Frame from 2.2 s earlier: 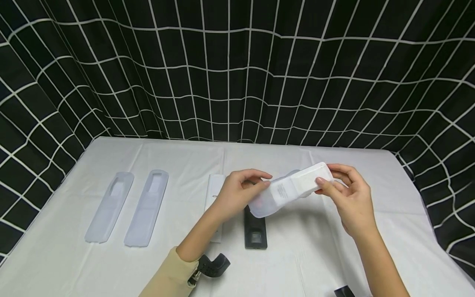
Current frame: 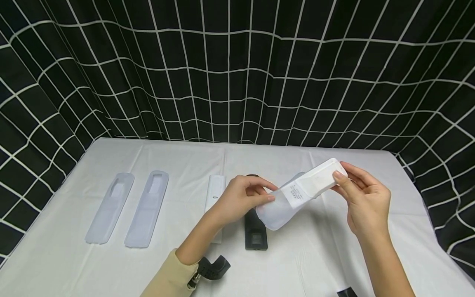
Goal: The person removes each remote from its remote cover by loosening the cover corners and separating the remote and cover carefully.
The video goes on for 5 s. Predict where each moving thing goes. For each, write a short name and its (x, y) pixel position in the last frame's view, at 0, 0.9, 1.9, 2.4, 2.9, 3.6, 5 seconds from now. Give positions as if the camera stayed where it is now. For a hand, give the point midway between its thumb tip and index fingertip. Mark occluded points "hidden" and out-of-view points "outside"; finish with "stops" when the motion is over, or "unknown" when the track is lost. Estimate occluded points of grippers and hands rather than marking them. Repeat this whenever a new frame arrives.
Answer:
white remote control: (315, 183) (321, 179) (325, 179) (325, 179) (327, 179) (343, 174) hidden
right hand: (337, 166) (345, 164) (348, 163) (348, 163) (351, 163) (365, 161) unknown

